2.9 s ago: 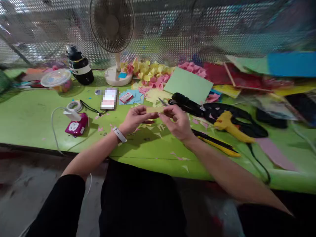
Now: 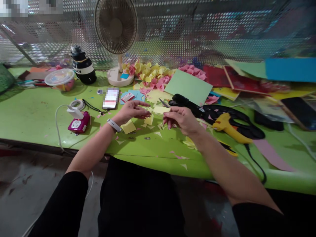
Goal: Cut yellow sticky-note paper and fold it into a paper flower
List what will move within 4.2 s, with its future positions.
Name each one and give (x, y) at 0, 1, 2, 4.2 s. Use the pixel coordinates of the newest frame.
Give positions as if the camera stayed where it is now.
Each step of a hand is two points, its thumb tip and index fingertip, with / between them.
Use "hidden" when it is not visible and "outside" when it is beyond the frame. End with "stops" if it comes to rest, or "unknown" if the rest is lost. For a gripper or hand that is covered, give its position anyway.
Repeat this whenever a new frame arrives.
black-handled scissors: (165, 105) (165, 105) (165, 105) (170, 109)
small yellow paper piece: (161, 111) (154, 118) (154, 117) (150, 113)
left hand: (150, 112)/(150, 107) (155, 118)/(150, 118) (156, 120)/(157, 121) (152, 112)/(150, 116)
right hand: (160, 115)/(165, 119) (157, 120)/(154, 119) (155, 117)/(158, 117) (172, 117)/(177, 117)

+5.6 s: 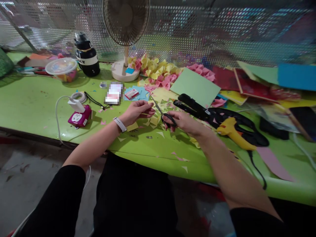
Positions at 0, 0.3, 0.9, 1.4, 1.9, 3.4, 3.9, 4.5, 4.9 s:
black-handled scissors: (162, 115) (162, 114) (163, 113) (165, 113) (165, 113) (168, 112) (168, 114) (165, 118) (168, 124)
small yellow paper piece: (152, 104) (152, 104) (152, 104) (152, 103) (153, 105) (150, 102) (147, 105) (144, 112) (144, 112)
small yellow paper piece: (155, 120) (155, 120) (155, 120) (155, 120) (155, 120) (155, 120) (155, 120) (155, 120) (160, 115)
left hand: (153, 104)/(149, 108) (152, 103)/(150, 107) (152, 104)/(151, 107) (150, 103)/(151, 105) (152, 105)/(152, 107) (148, 98)/(148, 102) (151, 108)/(150, 102) (143, 106)/(143, 100) (144, 100)/(145, 97)
right hand: (159, 119)/(164, 123) (158, 120)/(164, 122) (160, 118)/(166, 120) (162, 118)/(168, 121) (162, 117)/(167, 120) (163, 116)/(172, 117) (170, 117)/(174, 117) (170, 123)/(173, 118) (162, 115)/(164, 116)

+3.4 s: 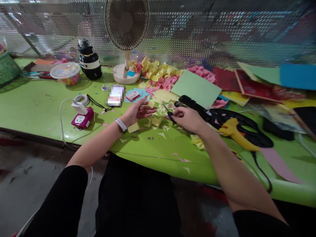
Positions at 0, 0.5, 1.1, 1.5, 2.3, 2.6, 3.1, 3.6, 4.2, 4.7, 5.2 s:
black-handled scissors: (169, 113) (169, 115) (167, 120) (169, 125) (168, 119) (170, 119) (169, 110) (164, 116) stops
small yellow paper piece: (151, 103) (149, 106) (145, 114) (145, 114) hidden hidden hidden hidden hidden hidden hidden
small yellow paper piece: (157, 122) (157, 122) (157, 122) (161, 116) (154, 108) (154, 107) (151, 103) stops
left hand: (149, 100)/(150, 103) (152, 109)/(151, 104) (145, 107)/(144, 102) (145, 101)/(146, 99) (157, 106)/(152, 111) (157, 106)/(153, 110) (153, 102)/(150, 107) (153, 103)/(149, 106) (152, 103)/(149, 107) (152, 103)/(150, 107) (154, 104)/(152, 108)
right hand: (165, 118)/(174, 119) (171, 118)/(176, 118) (172, 125)/(175, 120) (163, 116)/(165, 117) (174, 125)/(176, 122) (174, 125)/(178, 123) (166, 116)/(173, 117) (160, 120)/(166, 123) (159, 120)/(165, 121) (160, 120)/(168, 122) (163, 120)/(169, 122)

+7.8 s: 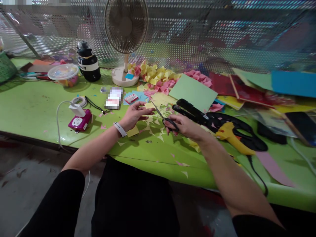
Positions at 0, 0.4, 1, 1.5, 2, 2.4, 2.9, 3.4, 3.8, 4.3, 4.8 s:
black-handled scissors: (164, 119) (164, 119) (164, 118) (165, 117) (171, 115) (167, 117) (167, 120) (167, 124) stops
small yellow paper piece: (150, 106) (150, 106) (150, 107) (150, 107) (149, 106) (152, 106) (153, 113) (157, 108) (155, 108) (156, 109) (143, 95)
left hand: (153, 109)/(145, 107) (152, 109)/(147, 105) (151, 110)/(147, 106) (153, 110)/(147, 108) (152, 109)/(144, 109) (146, 103)/(146, 105) (152, 109)/(147, 107) (153, 104)/(152, 105) (151, 104)/(151, 105) (156, 112)/(152, 109) (141, 95)/(138, 95)
right hand: (160, 124)/(166, 127) (162, 124)/(168, 127) (161, 122)/(167, 127) (162, 122)/(169, 126) (165, 119)/(175, 122) (166, 122)/(172, 122) (168, 122)/(173, 121) (157, 114)/(161, 117) (156, 112)/(163, 116) (160, 111)/(161, 117) (148, 112)/(152, 112)

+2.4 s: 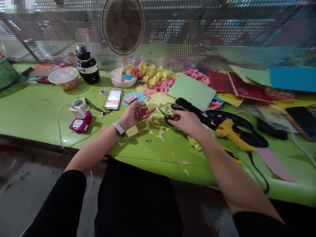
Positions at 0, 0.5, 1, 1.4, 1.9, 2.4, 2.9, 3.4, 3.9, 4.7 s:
black-handled scissors: (166, 117) (167, 120) (166, 123) stops
small yellow paper piece: hidden hidden hidden hidden hidden (144, 117) (154, 112) (157, 118) (158, 112) (157, 112)
small yellow paper piece: (151, 106) (153, 113) (156, 108) (154, 108) (155, 109) (142, 96) (144, 106) (155, 117) (157, 111) (156, 112)
left hand: (145, 103)/(145, 106) (151, 109)/(146, 107) (151, 104)/(151, 105) (150, 104)/(150, 105) (155, 112)/(151, 109) (140, 96)/(137, 96) (145, 106)/(143, 107) (157, 118)/(156, 117) (154, 108)/(151, 110) (156, 113)/(153, 113)
right hand: (166, 121)/(172, 122) (168, 122)/(172, 120) (156, 114)/(160, 116) (155, 112)/(162, 115) (158, 111)/(160, 117) (147, 112)/(151, 112) (156, 112)/(157, 110) (154, 119)/(153, 112) (156, 110)/(162, 115) (156, 113)/(162, 115)

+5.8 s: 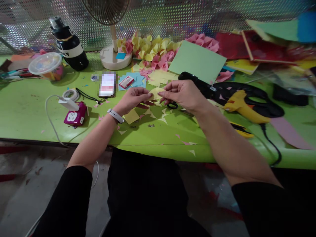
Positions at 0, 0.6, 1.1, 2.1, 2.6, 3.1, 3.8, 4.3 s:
long black stapler: (200, 85) (200, 85) (188, 83) (169, 106) (170, 106) (169, 106) (167, 109) (168, 109)
small yellow paper piece: (157, 94) (153, 92) (149, 93) (147, 101) (150, 105) (151, 106) stops
small yellow paper piece: (156, 95) (152, 92) (148, 93) (147, 102) (150, 105) (151, 107) stops
left hand: (155, 95)/(151, 97) (149, 93)/(146, 94) (146, 93)/(142, 94) (146, 104)/(143, 100) (151, 108)/(148, 107) stops
right hand: (155, 94)/(162, 95) (162, 97)/(168, 98) (176, 81)/(180, 73) (166, 110)/(169, 107) (165, 111)/(168, 106) (151, 85)/(152, 86) (144, 89)/(145, 82) (143, 89)/(145, 84)

